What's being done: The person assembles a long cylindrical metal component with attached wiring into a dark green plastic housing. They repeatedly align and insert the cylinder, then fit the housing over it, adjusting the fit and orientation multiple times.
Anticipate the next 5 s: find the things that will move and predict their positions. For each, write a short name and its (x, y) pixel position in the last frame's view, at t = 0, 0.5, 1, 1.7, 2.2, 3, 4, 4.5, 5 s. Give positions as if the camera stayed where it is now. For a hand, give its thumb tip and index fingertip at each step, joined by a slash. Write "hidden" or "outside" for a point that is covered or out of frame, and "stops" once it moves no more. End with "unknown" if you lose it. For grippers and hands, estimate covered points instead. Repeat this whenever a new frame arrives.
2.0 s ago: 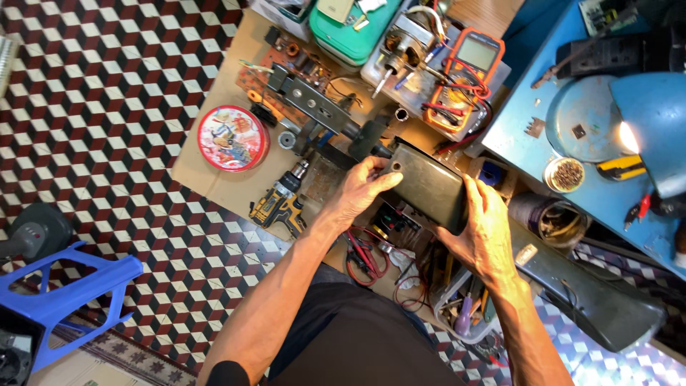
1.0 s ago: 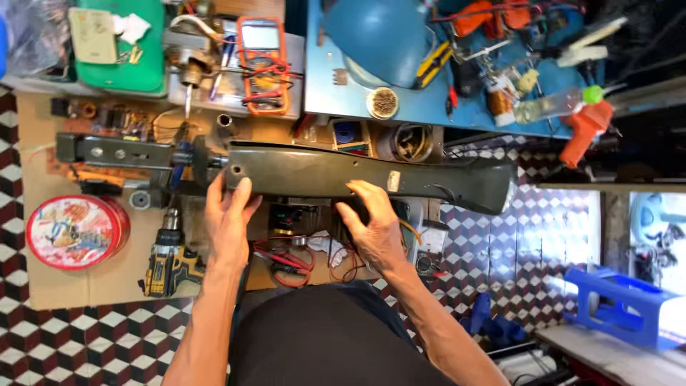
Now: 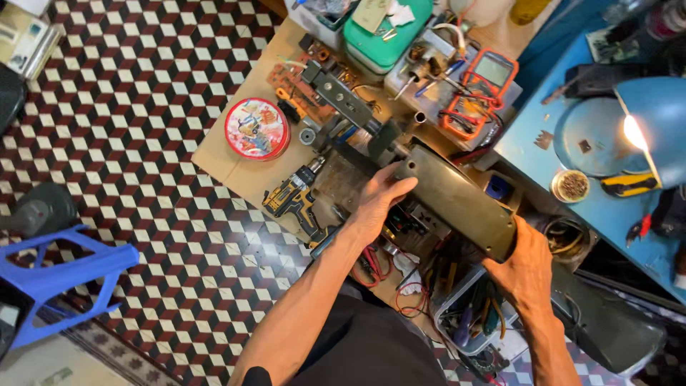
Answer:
dark green plastic cover: (461, 204) (469, 210) (462, 193) (468, 193) (459, 190) (452, 186) (453, 199) (452, 196) (447, 195)
left hand: (410, 181)/(407, 164) (413, 182)/(420, 174) (397, 162)/(412, 161) (403, 154)/(423, 159) (398, 157)/(408, 161) (397, 162)/(394, 152) (405, 160)/(399, 162) (402, 171)/(399, 166) (400, 170)/(397, 160)
right hand: (486, 253)/(514, 213) (488, 260)/(522, 220) (487, 250)/(522, 209) (489, 248)/(526, 202) (486, 244)/(517, 203) (479, 243)/(510, 199) (481, 255)/(513, 211) stops

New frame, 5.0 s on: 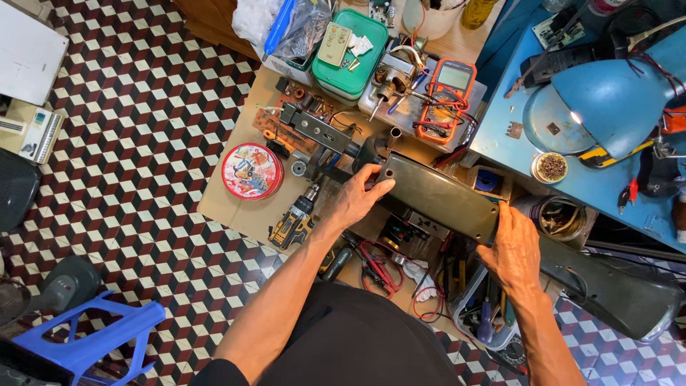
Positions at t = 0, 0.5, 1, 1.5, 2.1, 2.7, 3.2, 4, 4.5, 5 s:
dark green plastic cover: (439, 198) (446, 193) (477, 205) (477, 214) (451, 237) (441, 227) (449, 212) (436, 186) (436, 186) (428, 183)
left hand: (389, 183)/(385, 174) (353, 187)/(354, 178) (356, 189)/(363, 190) (380, 184)/(382, 167) (389, 189)/(389, 175) (394, 185)/(394, 177) (374, 196)/(375, 173) (369, 174)/(373, 167) stops
right hand: (482, 248)/(503, 202) (487, 242)/(506, 199) (499, 246)/(526, 201) (500, 247)/(531, 199) (497, 256)/(525, 210) (492, 249)/(516, 208) (492, 245)/(516, 199) (477, 236)/(496, 191) (475, 232)/(494, 188) (435, 215)/(456, 163)

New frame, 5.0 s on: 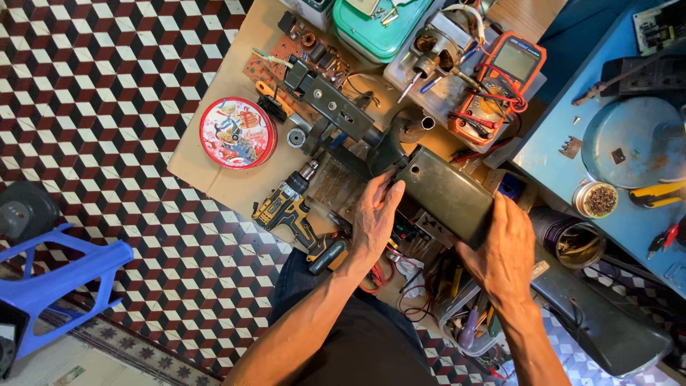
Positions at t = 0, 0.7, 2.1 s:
left hand: (400, 186)/(395, 170) (411, 190)/(397, 174) (381, 171)/(379, 148)
right hand: (459, 241)/(504, 193) (430, 215)/(464, 160) (427, 212)/(459, 159)

